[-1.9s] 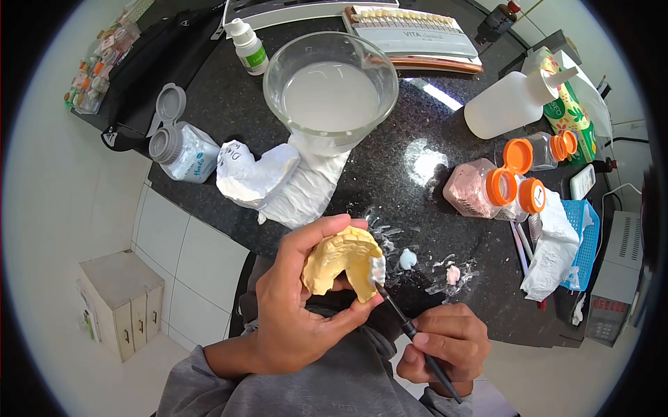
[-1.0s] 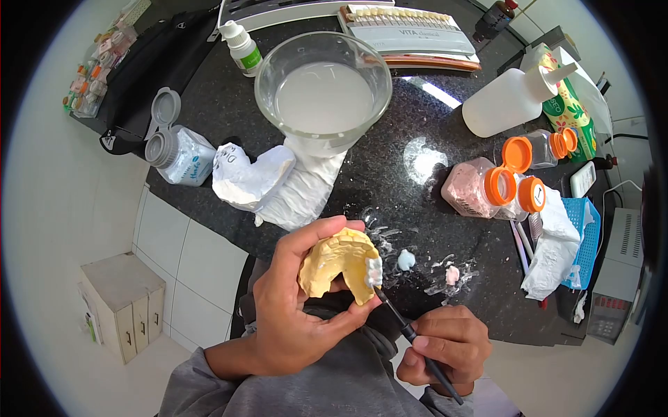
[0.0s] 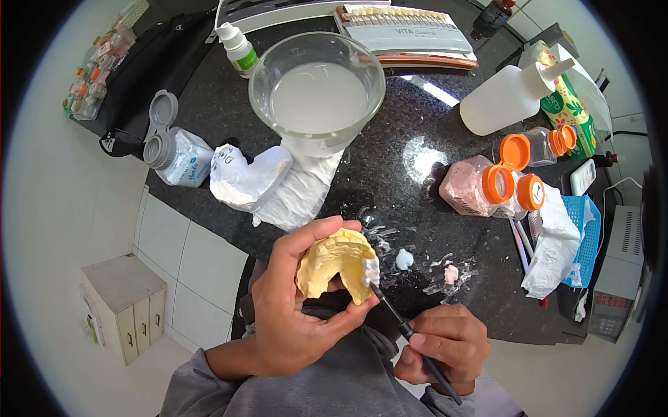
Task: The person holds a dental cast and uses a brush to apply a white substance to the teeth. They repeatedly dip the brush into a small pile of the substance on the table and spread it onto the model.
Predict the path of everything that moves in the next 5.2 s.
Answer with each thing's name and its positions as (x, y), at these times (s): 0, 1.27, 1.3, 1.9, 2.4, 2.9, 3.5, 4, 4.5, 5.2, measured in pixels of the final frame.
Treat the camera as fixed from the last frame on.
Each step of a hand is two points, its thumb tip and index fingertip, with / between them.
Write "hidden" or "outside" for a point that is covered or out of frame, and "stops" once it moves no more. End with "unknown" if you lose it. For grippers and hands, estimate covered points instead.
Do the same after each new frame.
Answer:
black-handled brush: (413, 341) (429, 334) (429, 334) (462, 331) (463, 318) (459, 320) (422, 338) stops
right hand: (401, 339)/(416, 335) (414, 333)/(430, 328) (414, 333)/(430, 328) (449, 340)/(459, 326) (446, 312)/(459, 302) (446, 318)/(459, 309) (410, 343)/(426, 336) stops

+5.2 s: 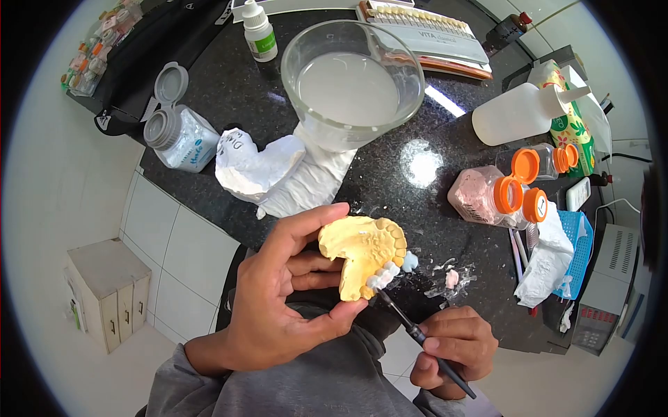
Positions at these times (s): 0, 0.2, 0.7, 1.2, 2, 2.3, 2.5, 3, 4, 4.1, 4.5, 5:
black-handled brush: (425, 342) (432, 341) (413, 332) (411, 332) (413, 330) (415, 330) (411, 330) (411, 330) (418, 340) (417, 340) (423, 343) (464, 327)
left hand: (360, 303)/(332, 203) (351, 283)/(333, 198) (342, 275)/(345, 211) unknown
right hand: (412, 346)/(428, 341) (417, 347)/(436, 342) (398, 335)/(413, 328) (393, 335)/(410, 327) (399, 331)/(416, 322) (399, 332)/(416, 323) (397, 333)/(412, 324) (396, 332)/(412, 322) (401, 343)/(422, 338) (400, 342)/(421, 338) (414, 349)/(431, 343) (450, 314)/(461, 307)

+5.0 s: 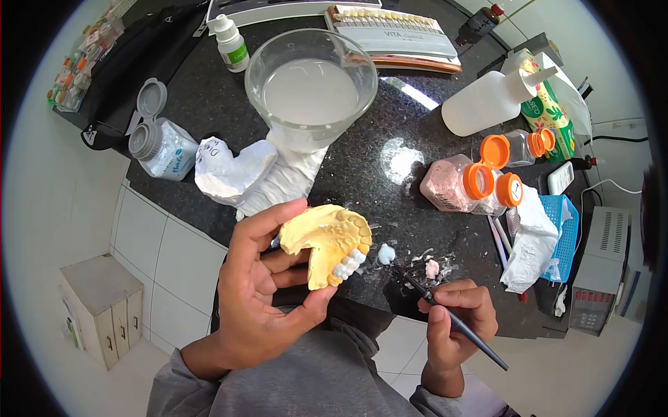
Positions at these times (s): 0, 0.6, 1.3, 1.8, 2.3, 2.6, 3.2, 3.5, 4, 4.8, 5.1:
yellow dental cast: (328, 240) (326, 239) (328, 241) (328, 241) (328, 240) (329, 240) (328, 241) (329, 241) (354, 247) stops
black-handled brush: (448, 315) (442, 313) (405, 327) (401, 326) (401, 326) (400, 327) (401, 326) (402, 326) (418, 325) stops
left hand: (331, 290)/(294, 199) (331, 290)/(292, 200) (331, 291)/(292, 200) (331, 291)/(294, 201) (331, 292)/(299, 204) (332, 291)/(291, 200) (331, 292)/(292, 198) (332, 291)/(298, 204) (334, 281)/(337, 250) (347, 278)/(355, 256) (335, 277)/(344, 258)
right hand: (432, 303)/(442, 295) (421, 303)/(434, 293) (390, 328)/(406, 321) (386, 325)/(402, 317) (386, 327)/(401, 319) (385, 328)/(400, 318) (387, 327)/(402, 317) (389, 327)/(405, 316) (403, 327)/(422, 318) (398, 326)/(414, 318) (399, 327)/(417, 319)

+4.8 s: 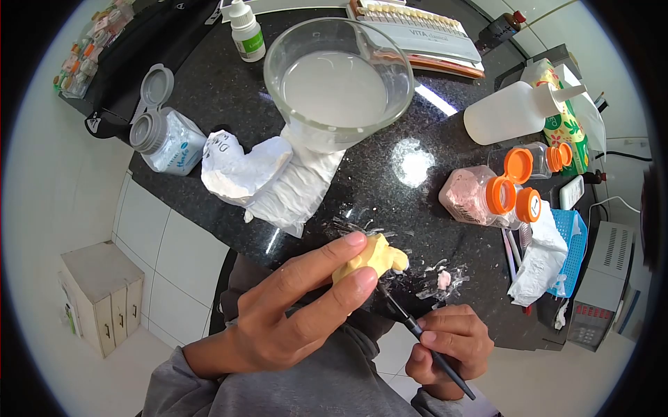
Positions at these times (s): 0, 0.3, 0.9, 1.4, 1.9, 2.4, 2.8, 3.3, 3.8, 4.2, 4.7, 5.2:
yellow dental cast: (375, 259) (375, 258) (360, 261) (358, 259) stops
black-handled brush: (424, 339) (424, 339) (462, 326) (450, 324) (431, 340) (423, 340) stops
left hand: (362, 289)/(375, 271) (347, 286)/(364, 273) (357, 307)/(333, 227) unknown
right hand: (408, 338)/(426, 332) (409, 338)/(428, 333) (453, 322)/(463, 312) (434, 319)/(449, 310) (421, 350)/(439, 341) (411, 344)/(429, 340) stops

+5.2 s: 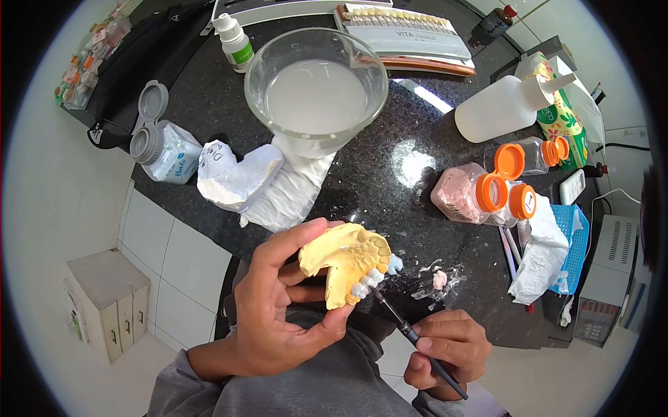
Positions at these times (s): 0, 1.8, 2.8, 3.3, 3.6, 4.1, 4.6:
yellow dental cast: (345, 259) hidden (271, 272) (257, 260) (260, 260) (333, 273) (332, 268)
black-handled brush: (416, 341) (416, 342) (564, 78) (402, 292) (393, 292) (454, 324) (450, 323)
right hand: (406, 346)/(420, 340) (405, 348)/(418, 341) (457, 73)/(465, 59) (386, 282)/(387, 261) (372, 279)/(371, 261) (446, 318)/(455, 311) (439, 315)/(449, 307)

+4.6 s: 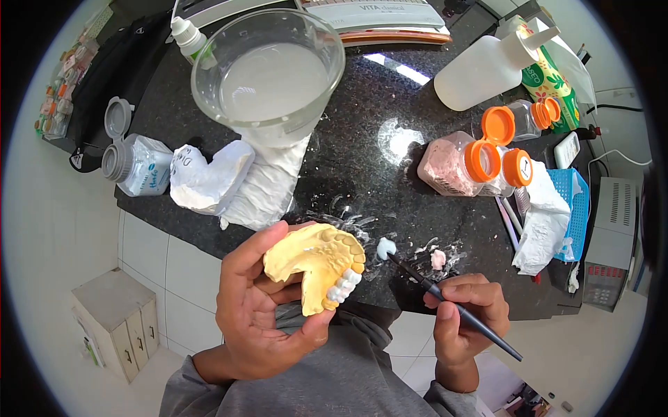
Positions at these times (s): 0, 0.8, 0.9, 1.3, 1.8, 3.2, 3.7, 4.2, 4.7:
black-handled brush: (453, 305) (424, 336) (425, 336) (422, 336) (417, 334) (416, 337) (422, 336) (451, 331) (456, 306)
right hand: (440, 298)/(450, 289) (412, 341)/(427, 334) (413, 342)/(426, 334) (413, 341)/(424, 335) (409, 344)/(420, 336) (409, 344)/(419, 338) (411, 342)/(423, 335) (432, 339)/(450, 328) (435, 296)/(453, 288)

